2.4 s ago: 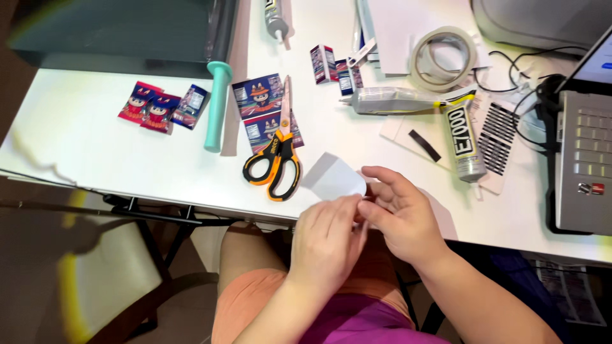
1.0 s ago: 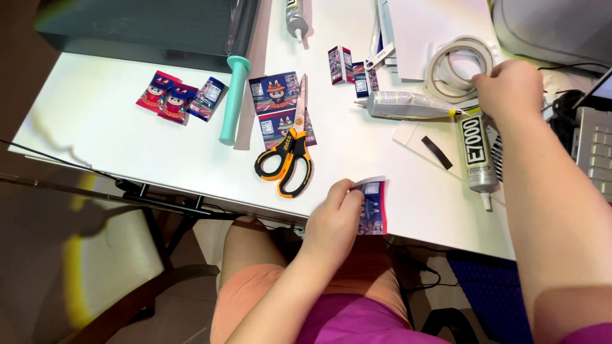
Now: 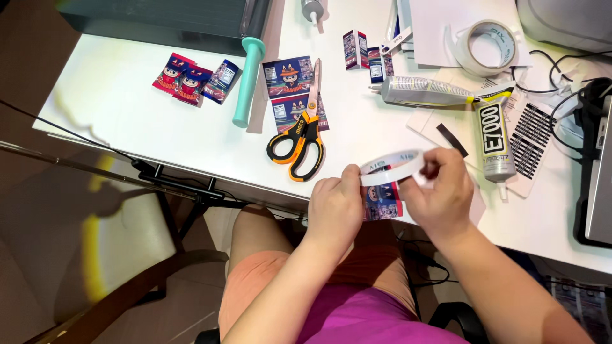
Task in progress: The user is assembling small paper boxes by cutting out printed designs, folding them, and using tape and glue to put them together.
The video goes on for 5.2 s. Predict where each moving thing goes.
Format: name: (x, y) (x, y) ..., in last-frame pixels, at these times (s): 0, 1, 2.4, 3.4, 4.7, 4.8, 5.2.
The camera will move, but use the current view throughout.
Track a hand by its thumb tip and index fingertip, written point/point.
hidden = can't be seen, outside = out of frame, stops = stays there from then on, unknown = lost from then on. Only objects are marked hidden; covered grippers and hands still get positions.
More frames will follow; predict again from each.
printed paper cutout with blue character and white back: (382, 200) (379, 201) (364, 182) (366, 192) stops
narrow white tape roll: (392, 167) (406, 155) (406, 133) (382, 137) stops
left hand: (359, 183)/(353, 172) (367, 190)/(356, 168) (360, 206)/(362, 192) (347, 212)/(352, 195) stops
right hand: (410, 168)/(427, 157) (393, 182)/(381, 172) (370, 165)/(377, 154) (356, 179)/(356, 170) (354, 176)/(352, 167) stops

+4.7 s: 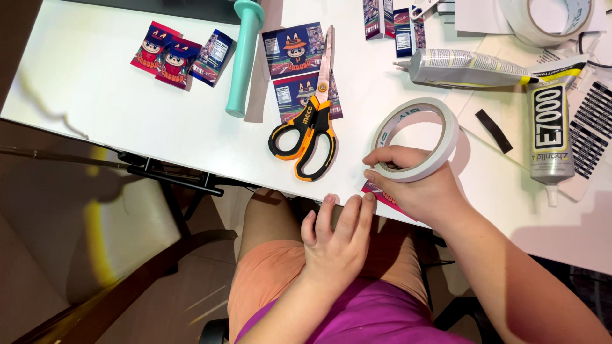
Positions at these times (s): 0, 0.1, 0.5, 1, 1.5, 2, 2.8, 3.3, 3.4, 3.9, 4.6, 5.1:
printed paper cutout with blue character and white back: (384, 194) (385, 194) (385, 194) (389, 197) (400, 186) (400, 185) (399, 185) (402, 188) (402, 187) (402, 193) (369, 233) (329, 203)
narrow white tape roll: (415, 140) (415, 140) (414, 140) (414, 140) (420, 112) (429, 103) (428, 105) (417, 106) (417, 107) (423, 110) (432, 204) (430, 137)
left hand: (362, 214)/(367, 195) (362, 213)/(368, 195) (363, 215)/(369, 195) (365, 214)/(370, 193) (364, 214)/(369, 192) (363, 215)/(368, 193) (361, 213)/(368, 193) (390, 199)/(372, 158) (387, 209)/(368, 167) (368, 225)/(363, 192) (361, 230)/(390, 244) (339, 233)/(330, 210)
right hand: (369, 174)/(367, 163) (368, 174)/(367, 163) (368, 174)/(366, 163) (368, 174)/(365, 162) (378, 159)/(381, 143) (384, 143)/(390, 129) (378, 143)/(385, 125) (381, 143)/(383, 129) (379, 145)/(384, 129) (379, 150)/(386, 132) (415, 232)/(409, 229) (425, 157)/(437, 127)

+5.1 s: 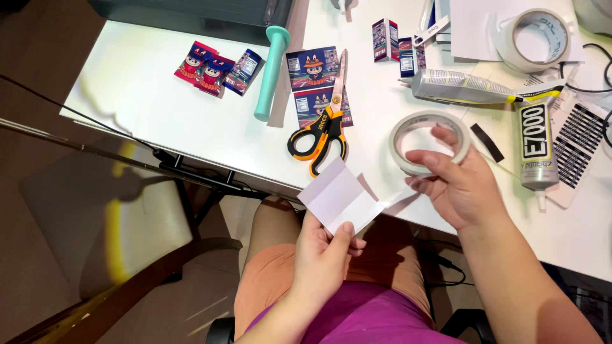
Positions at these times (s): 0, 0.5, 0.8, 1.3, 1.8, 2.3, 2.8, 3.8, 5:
printed paper cutout with blue character and white back: (339, 199) (340, 209) (330, 207) (309, 180) (306, 164) (307, 168) stops
narrow white tape roll: (429, 143) (391, 153) stops
orange and black scissors: (330, 118) (330, 118) (331, 115) (407, 175) (394, 257) (382, 244) stops
left hand: (347, 225)/(339, 205) (350, 231)/(345, 219) (343, 226)/(337, 213) (318, 204)/(312, 187) (308, 191)/(305, 177) stops
right hand: (425, 160)/(435, 134) (333, 148)/(340, 124) (321, 137)/(320, 123) (403, 235)/(386, 179) (410, 294)/(381, 263) (390, 277)/(371, 255) (388, 274)/(368, 254) stops

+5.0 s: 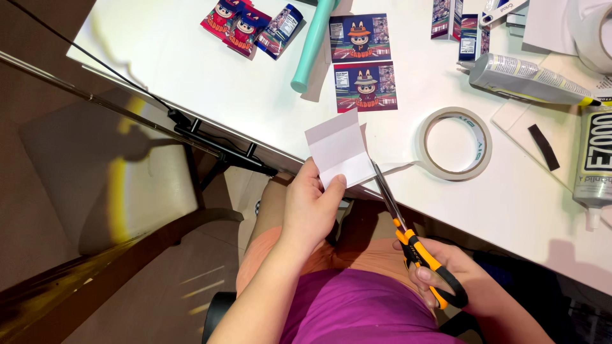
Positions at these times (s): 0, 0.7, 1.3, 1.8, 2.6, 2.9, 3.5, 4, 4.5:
printed paper cutout with blue character and white back: (339, 151) (339, 151) (316, 141) (331, 149) (498, 190) (471, 101) (401, 200) (398, 207) (412, 223)
narrow white tape roll: (453, 143) (453, 143) (453, 143) (453, 143) (428, 140) (440, 144) stops
orange and black scissors: (406, 237) (406, 237) (399, 244) (387, 240) (387, 254) (389, 258) (451, 288) (450, 285) (455, 283)
left hand: (339, 178)/(340, 158) (339, 178)/(340, 159) (330, 169)/(321, 157) (345, 181)/(336, 166) (457, 175)/(476, 174) (471, 126)/(469, 129) (400, 218)/(418, 200) (397, 225)/(403, 225) (410, 241)/(386, 252)
right hand: (412, 270)/(389, 247) (413, 271)/(392, 249) (425, 301)/(382, 240) (390, 303)/(390, 230) (382, 297)/(401, 271) (393, 306)/(391, 245) (452, 271)/(422, 275) (454, 324)/(419, 269) outside/(421, 274)

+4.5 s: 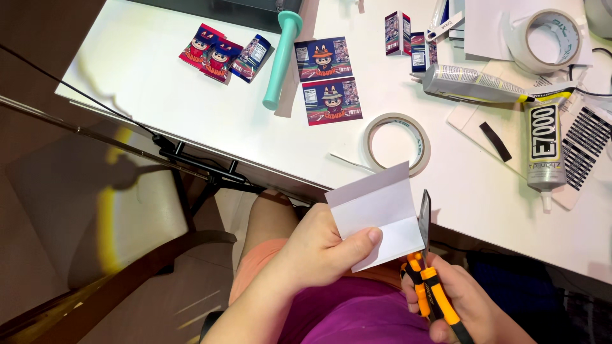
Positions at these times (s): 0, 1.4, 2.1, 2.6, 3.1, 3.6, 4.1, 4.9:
printed paper cutout with blue character and white back: (376, 216) (339, 171) (354, 182) (383, 242) (367, 224) (380, 231) (386, 236) (380, 272)
orange and black scissors: (424, 269) (439, 221) (430, 237) (466, 190) (415, 223) (416, 235) (423, 235) (469, 211)
left hand: (375, 231)/(357, 245) (357, 187)/(355, 178) (372, 192)/(370, 177) (327, 197)/(332, 169) (355, 225)/(359, 194) (366, 234)/(372, 204) (371, 237)/(378, 209) (367, 269)/(404, 257)
right hand: (437, 329)/(396, 266) (409, 273)/(405, 222) (402, 289)/(395, 232) (430, 244)/(427, 201) (385, 271)/(394, 219) (385, 273)/(388, 235) (390, 272)/(396, 236) (419, 258)/(428, 218)

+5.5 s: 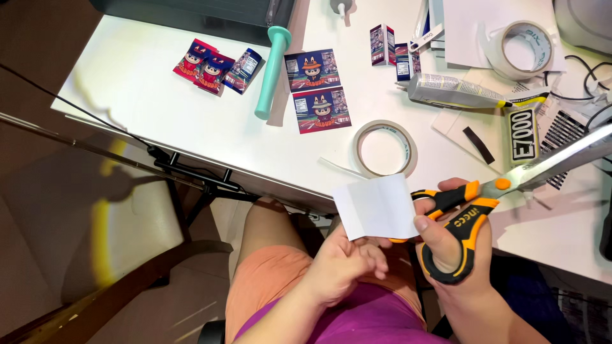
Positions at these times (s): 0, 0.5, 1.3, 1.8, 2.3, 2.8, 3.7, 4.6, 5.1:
printed paper cutout with blue character and white back: (377, 207) (385, 229) (338, 197) (347, 200) (351, 201) (351, 204) (354, 207) stops
orange and black scissors: (490, 192) (464, 200) (383, 255) (388, 251) (390, 251) (391, 251) stops
left hand: (377, 261)/(378, 229) (415, 296)/(391, 221) (359, 207)/(371, 216) (368, 212)/(383, 235) (369, 214)/(383, 234) (369, 214)/(386, 234) (367, 216)/(380, 224) (368, 216)/(378, 229) (370, 219)/(380, 230)
right hand: (420, 221)/(445, 188) (401, 227)/(424, 199) (362, 302)/(366, 230) (367, 300)/(374, 231) (366, 299)/(371, 238) (369, 299)/(373, 238) (368, 292)/(375, 253) (369, 278)/(373, 244) (368, 277)/(375, 246)

